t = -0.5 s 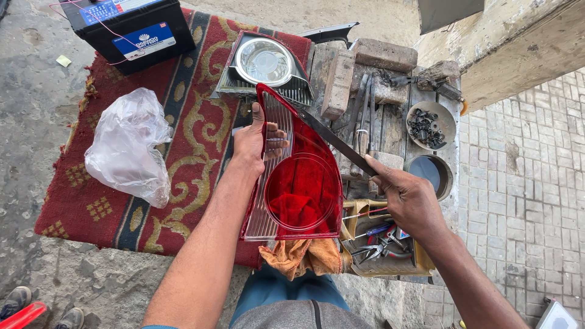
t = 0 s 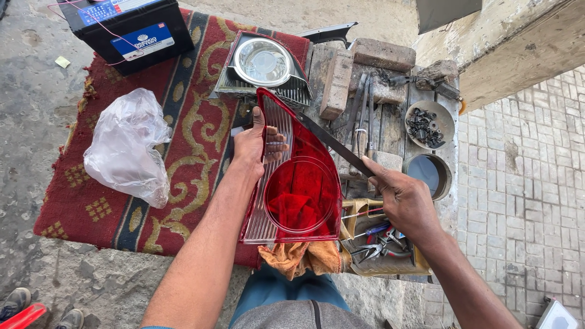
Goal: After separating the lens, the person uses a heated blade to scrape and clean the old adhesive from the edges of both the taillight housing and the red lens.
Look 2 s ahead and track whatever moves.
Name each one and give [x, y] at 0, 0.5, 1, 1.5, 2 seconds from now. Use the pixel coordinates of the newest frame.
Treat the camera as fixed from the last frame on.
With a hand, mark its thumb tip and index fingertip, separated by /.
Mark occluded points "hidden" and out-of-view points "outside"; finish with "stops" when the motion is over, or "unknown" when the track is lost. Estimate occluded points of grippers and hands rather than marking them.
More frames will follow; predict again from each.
long dark metal blade: [336, 146] [329, 139] [325, 136] [324, 136] [328, 139]
right hand: [374, 178]/[365, 157] [363, 171]/[354, 150] stops

